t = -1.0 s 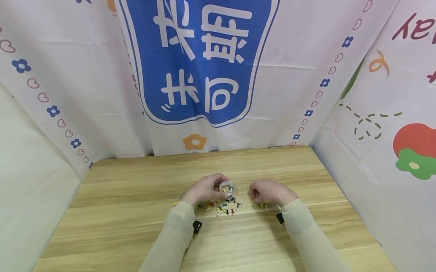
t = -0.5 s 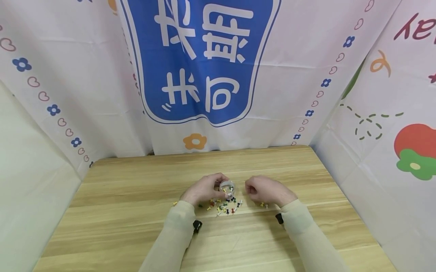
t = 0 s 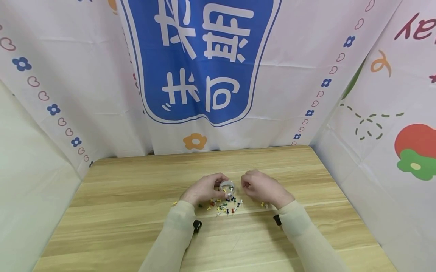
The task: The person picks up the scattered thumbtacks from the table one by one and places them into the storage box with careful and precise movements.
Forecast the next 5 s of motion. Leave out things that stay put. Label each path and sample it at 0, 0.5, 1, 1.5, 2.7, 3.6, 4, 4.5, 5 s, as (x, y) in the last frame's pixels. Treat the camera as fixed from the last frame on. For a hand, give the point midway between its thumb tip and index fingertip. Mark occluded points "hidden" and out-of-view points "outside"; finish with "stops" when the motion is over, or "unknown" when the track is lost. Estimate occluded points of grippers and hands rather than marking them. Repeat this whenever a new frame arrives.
pale thumbtack: (243, 187) (237, 185) (231, 186) hidden hidden hidden hidden hidden hidden
dark thumbtack: hidden hidden hidden hidden (273, 199) (271, 196) (265, 191) (257, 185) (248, 182)
right hand: (238, 188) (232, 187) (226, 187) (228, 187) (263, 193) (267, 194) (263, 191) (252, 185) (241, 182)

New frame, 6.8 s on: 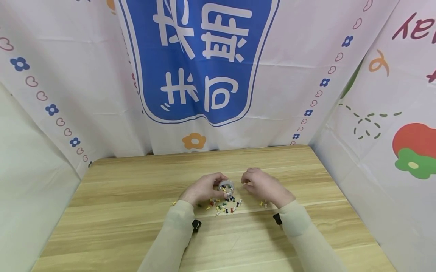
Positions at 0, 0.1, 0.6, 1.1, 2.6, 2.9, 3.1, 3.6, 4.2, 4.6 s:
pale yellow thumbtack: (267, 200) (267, 200) (267, 200) (265, 198) (256, 185) (252, 180) (249, 179) (238, 180) (231, 183) (230, 183)
right hand: (237, 185) (240, 185) (251, 189) (260, 195) (249, 185) (242, 182) (239, 182) (231, 182) (225, 185) (225, 185)

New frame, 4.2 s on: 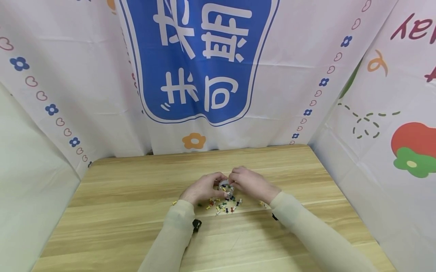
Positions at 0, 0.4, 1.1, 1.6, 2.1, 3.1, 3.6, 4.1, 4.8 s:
white thumbtack: (275, 200) (275, 200) (275, 200) (275, 200) (275, 200) (273, 195) (267, 186) (262, 180) (258, 177)
right hand: (225, 184) (225, 185) (241, 184) (255, 186) (264, 192) (270, 196) (263, 186) (255, 180) (248, 178)

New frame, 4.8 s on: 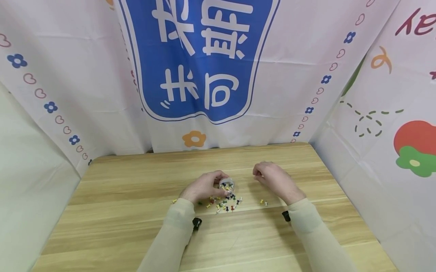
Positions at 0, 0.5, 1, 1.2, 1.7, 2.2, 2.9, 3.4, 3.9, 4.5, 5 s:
white thumbtack: (259, 176) (248, 178) (235, 179) (232, 181) (230, 183) hidden hidden hidden hidden hidden hidden
white thumbtack: (266, 203) (266, 203) (266, 203) (266, 203) (266, 203) (266, 203) (266, 203) (266, 203) (265, 202) (263, 200) (256, 191)
right hand: (248, 177) (237, 179) (227, 181) (225, 183) (225, 185) (229, 183) (240, 186) (254, 195) (259, 203) (258, 201) (253, 192)

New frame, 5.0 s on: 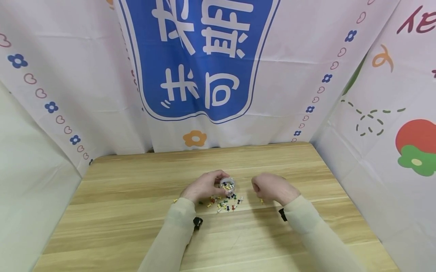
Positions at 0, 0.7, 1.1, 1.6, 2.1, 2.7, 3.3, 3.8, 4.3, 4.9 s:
white thumbtack: (257, 190) (242, 181) (239, 177) (233, 178) (232, 182) hidden hidden hidden hidden hidden
yellow thumbtack: (262, 200) (262, 200) (262, 200) (262, 200) (262, 200) (262, 200) (262, 200) (261, 199) (260, 198) (253, 193)
right hand: (254, 192) (238, 183) (231, 180) (225, 181) (225, 184) (237, 186) (253, 193) (258, 198) (258, 198) (251, 195)

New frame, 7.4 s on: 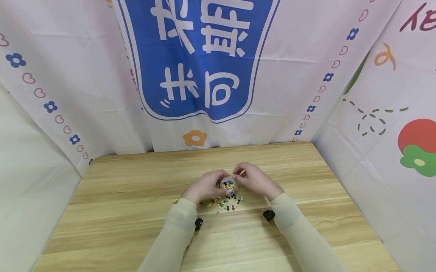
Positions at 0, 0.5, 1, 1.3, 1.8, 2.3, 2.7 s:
left hand: (224, 185) (222, 179) (213, 173) (208, 179) (203, 189) stops

